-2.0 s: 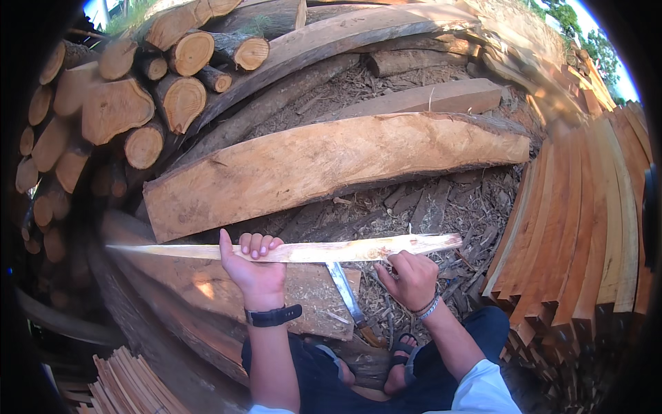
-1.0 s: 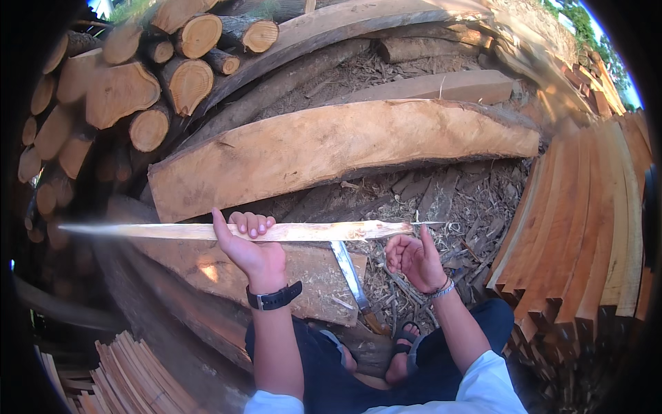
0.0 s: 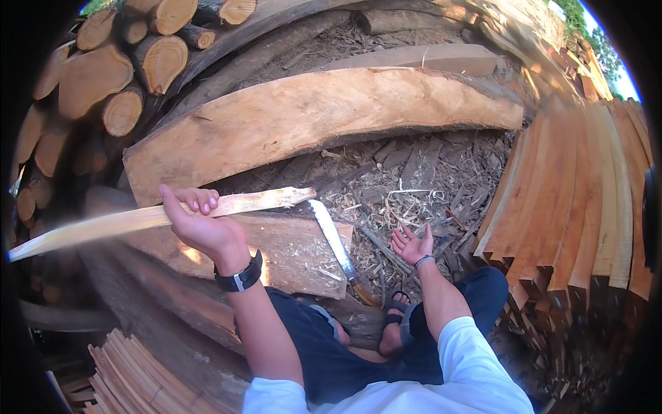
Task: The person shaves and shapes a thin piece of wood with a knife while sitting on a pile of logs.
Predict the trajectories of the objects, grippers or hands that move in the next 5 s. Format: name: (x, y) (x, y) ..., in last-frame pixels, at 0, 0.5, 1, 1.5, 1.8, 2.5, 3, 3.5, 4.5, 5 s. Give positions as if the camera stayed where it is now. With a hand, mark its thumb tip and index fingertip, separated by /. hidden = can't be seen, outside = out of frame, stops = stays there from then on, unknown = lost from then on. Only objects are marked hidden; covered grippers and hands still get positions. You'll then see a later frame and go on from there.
long thin pale wooden stick: (176, 213) (181, 211) (182, 212) (181, 213) (181, 210) (182, 209) (180, 208) (176, 211) (230, 200) (244, 202)
machete with wooden handle: (340, 252) (340, 252) (340, 252) (340, 252) (340, 252) (340, 252) (343, 248) (350, 237) (492, 172) (503, 172)
left hand: (155, 190)/(186, 210) (158, 189)/(189, 207) (159, 191)/(190, 208) (155, 191)/(187, 211) (152, 190)/(184, 210) (152, 189)/(184, 210) (150, 187)/(184, 210) (145, 192)/(176, 211) (204, 168)/(225, 200) (225, 173)/(246, 200)
right hand: (429, 222)/(402, 224) (450, 194)/(412, 183) (472, 190)/(416, 167) (454, 185)/(395, 169) (424, 197)/(388, 192) (359, 277)/(369, 278) (353, 296)/(360, 291) (357, 282)/(364, 281) (460, 187)/(456, 192) (467, 191)/(463, 203)

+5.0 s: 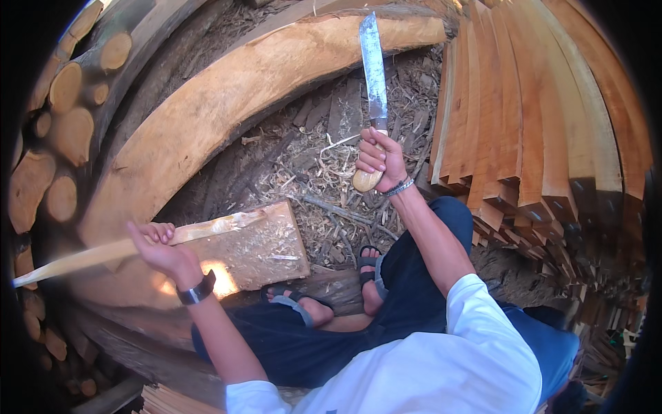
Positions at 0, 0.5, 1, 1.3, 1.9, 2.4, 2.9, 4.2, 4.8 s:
long thin pale wooden stick: (150, 242) (144, 239) (118, 240) (116, 249) (130, 267) (134, 269) (155, 286) (162, 291) (178, 308)
machete with wooden handle: (376, 93) (382, 86) (320, 85) (292, 79) (279, 101) (253, 128) (233, 240) (245, 235) (252, 237)
left hand: (127, 227)/(150, 241) (140, 220)/(157, 231) (134, 223)/(151, 217) (111, 247)/(126, 231) (119, 265)/(138, 249) (101, 295)/(139, 278) (115, 329)/(147, 301) (121, 337)/(153, 305) (146, 363)/(169, 326)
right hand: (376, 126)/(376, 141) (370, 135)/(373, 145) (346, 156)/(352, 161) (342, 157)/(351, 153) (327, 172)/(341, 174) (311, 195)/(320, 207) (286, 268)/(299, 276) (290, 268)/(301, 282) (292, 272)/(302, 285)

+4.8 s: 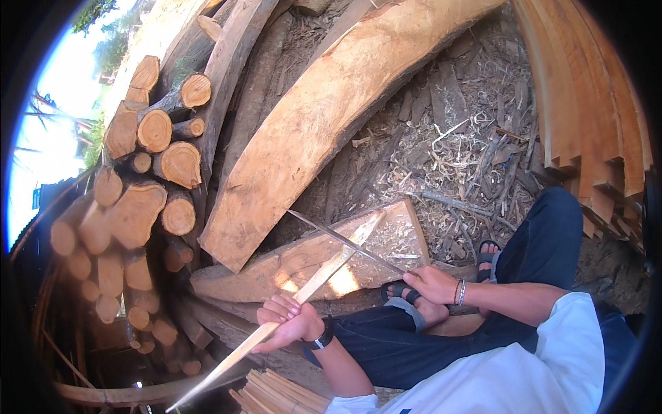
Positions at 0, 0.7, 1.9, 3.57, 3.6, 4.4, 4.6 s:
long thin pale wooden stick: (290, 308) (326, 321) (321, 321) hidden hidden (316, 325) (315, 323)
machete with wooden handle: (357, 248) (362, 235) (359, 259) (360, 252) (357, 253) (354, 265) (352, 262)
left hand: (251, 352)/(279, 323) (291, 386)/(310, 353) (285, 381)/(306, 351) unknown
right hand: (405, 274)/(416, 286) (409, 266)/(423, 274) (404, 283)/(420, 284) (402, 273)/(418, 281) (401, 275)/(417, 282) (399, 281)/(418, 288) (399, 282)/(416, 288)

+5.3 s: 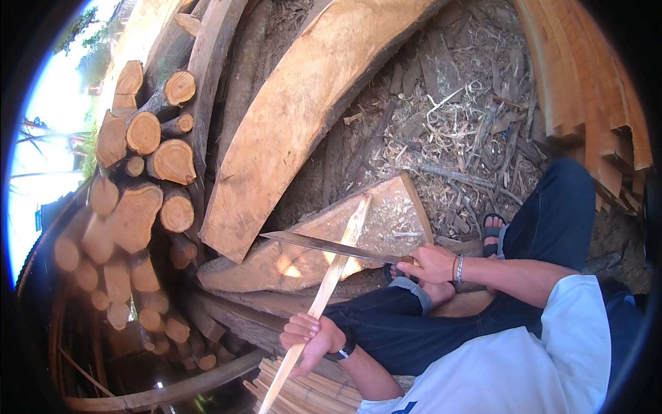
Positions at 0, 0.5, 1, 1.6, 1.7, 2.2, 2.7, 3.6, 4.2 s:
machete with wooden handle: (341, 248) (352, 248) (343, 250) (339, 253) (349, 244) (354, 244) (351, 242) (352, 240) (359, 239)

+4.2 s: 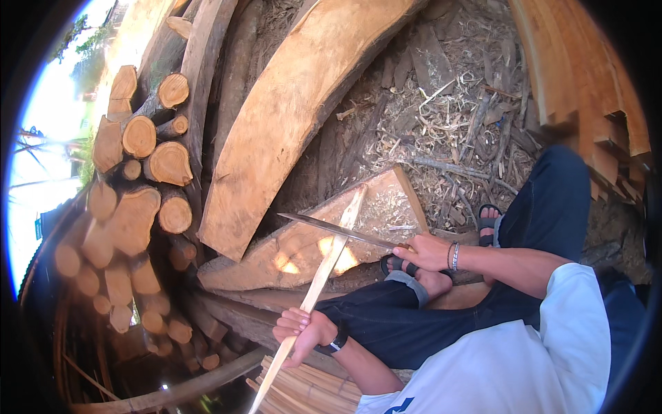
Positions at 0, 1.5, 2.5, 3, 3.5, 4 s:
long thin pale wooden stick: (307, 304) (217, 147) (205, 200) (251, 292) (266, 294) (314, 306)
machete with wooden handle: (352, 234) (361, 143) (373, 155) (331, 232) (347, 223) (343, 235)
left hand: (277, 368)/(295, 337) (242, 150)/(240, 163) (244, 199)/(254, 208) (234, 289)/(249, 291) (242, 300)/(258, 298) (283, 331)/(300, 328)
right hand: (395, 252)/(410, 263) (411, 180)/(425, 203) (420, 185)/(436, 208) (396, 248)/(413, 250) (396, 245)/(414, 253) (394, 249)/(415, 257)

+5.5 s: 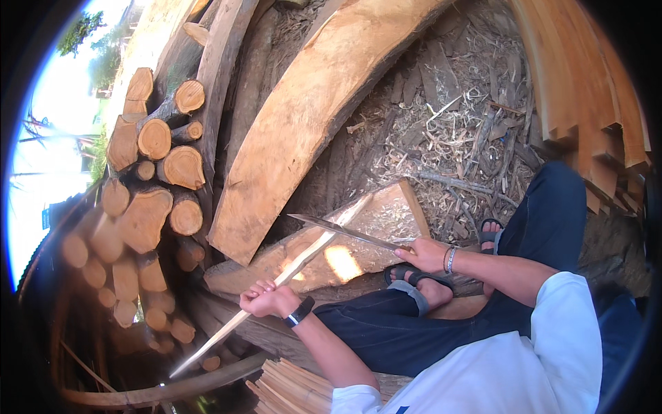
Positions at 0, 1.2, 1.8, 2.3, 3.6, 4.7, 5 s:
machete with wooden handle: (357, 234) (340, 248) (346, 245) (352, 242) (330, 245) (342, 236) (353, 231)
right hand: (395, 255)/(414, 261) (389, 259)/(409, 265) (387, 259)/(409, 269) (390, 256)/(412, 270) (381, 258)/(402, 268) (385, 256)/(408, 271) (387, 252)/(410, 270)

